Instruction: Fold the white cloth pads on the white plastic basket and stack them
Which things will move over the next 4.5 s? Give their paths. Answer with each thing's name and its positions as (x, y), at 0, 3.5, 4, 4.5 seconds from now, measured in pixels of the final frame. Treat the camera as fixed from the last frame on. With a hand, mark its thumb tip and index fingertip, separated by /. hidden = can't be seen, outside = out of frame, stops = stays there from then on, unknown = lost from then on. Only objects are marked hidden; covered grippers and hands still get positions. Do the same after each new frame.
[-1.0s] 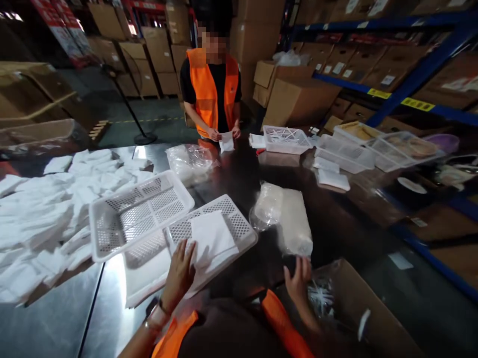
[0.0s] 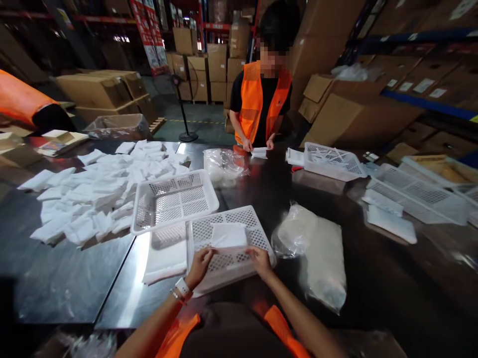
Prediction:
white cloth pad: (166, 259) (169, 255) (218, 240) (220, 245)
left hand: (215, 249)/(218, 254) (154, 244)/(156, 238) (217, 257)/(224, 253) (208, 259)/(214, 262)

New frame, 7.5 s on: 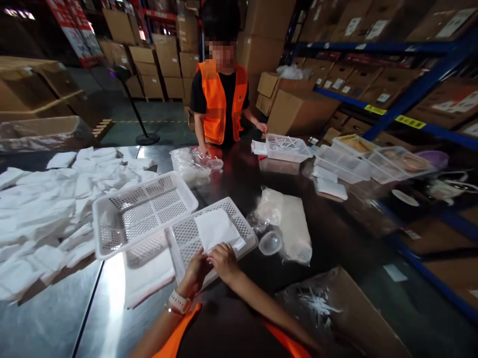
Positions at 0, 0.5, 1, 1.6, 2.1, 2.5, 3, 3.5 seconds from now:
left hand: (211, 251)/(209, 250) (207, 249)/(204, 247) (198, 260)/(198, 248) (211, 255)/(221, 250) (200, 231)/(206, 238) (200, 228)/(201, 230) (199, 223)/(199, 217) (211, 226)/(215, 224)
right hand: (207, 258)/(208, 259) (249, 245)/(242, 248) unknown

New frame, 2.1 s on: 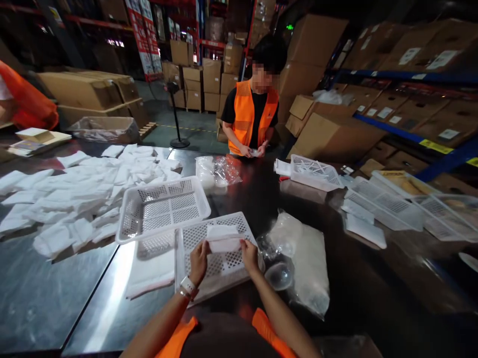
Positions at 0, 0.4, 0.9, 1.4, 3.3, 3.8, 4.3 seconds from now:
white cloth pad: (223, 239) (224, 240) (222, 238) (224, 250) hidden hidden hidden
white cloth pad: (152, 271) (152, 271) (152, 271) (152, 271) (156, 268) (166, 244) (213, 250)
clear plastic dish: (279, 275) (279, 275) (279, 275) (279, 275) (276, 277) (274, 268) (225, 294)
left hand: (206, 241)/(211, 249) (207, 238)/(207, 240) (207, 232)/(209, 226) (218, 238)/(222, 238) (157, 262)/(153, 267) (163, 231)/(168, 229) (212, 261)/(214, 266)
right hand: (241, 239)/(239, 251) (240, 238)/(239, 250) (236, 238)/(232, 230) (230, 239)/(224, 235) (287, 273)/(281, 271) (268, 273)/(270, 276) (226, 302)/(224, 309)

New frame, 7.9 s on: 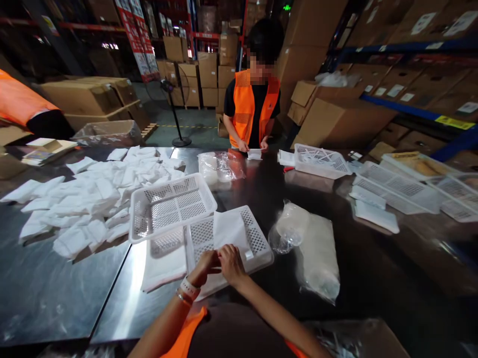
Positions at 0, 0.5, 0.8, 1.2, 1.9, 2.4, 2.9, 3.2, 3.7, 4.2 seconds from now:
white cloth pad: (232, 233) (229, 236) (232, 240) (234, 242) (230, 227) (226, 242) (227, 240) (226, 240) (228, 239) (229, 235)
left hand: (221, 249)/(223, 258) (220, 251)/(218, 262) (214, 263)/(215, 264) (222, 245)/(232, 244) (214, 234)/(222, 236) (217, 263)/(223, 254) unknown
right hand: (221, 256)/(218, 258) (287, 256)/(284, 258) unknown

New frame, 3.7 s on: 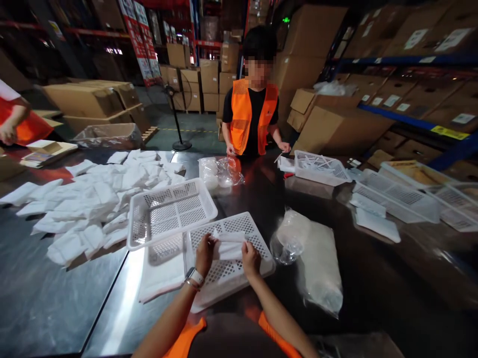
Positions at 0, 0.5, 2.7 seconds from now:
left hand: (214, 238)/(212, 235) (216, 236)/(213, 230) (169, 286)/(170, 286)
right hand: (245, 242)/(242, 248) (246, 242)/(247, 237) (281, 269)/(285, 260)

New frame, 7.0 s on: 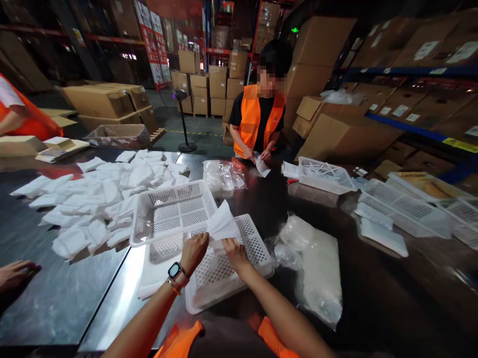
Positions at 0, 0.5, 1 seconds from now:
white cloth pad: (223, 225) (229, 237) (225, 237)
left hand: (204, 241)/(207, 242) (217, 253)/(220, 247) (212, 259)/(212, 264)

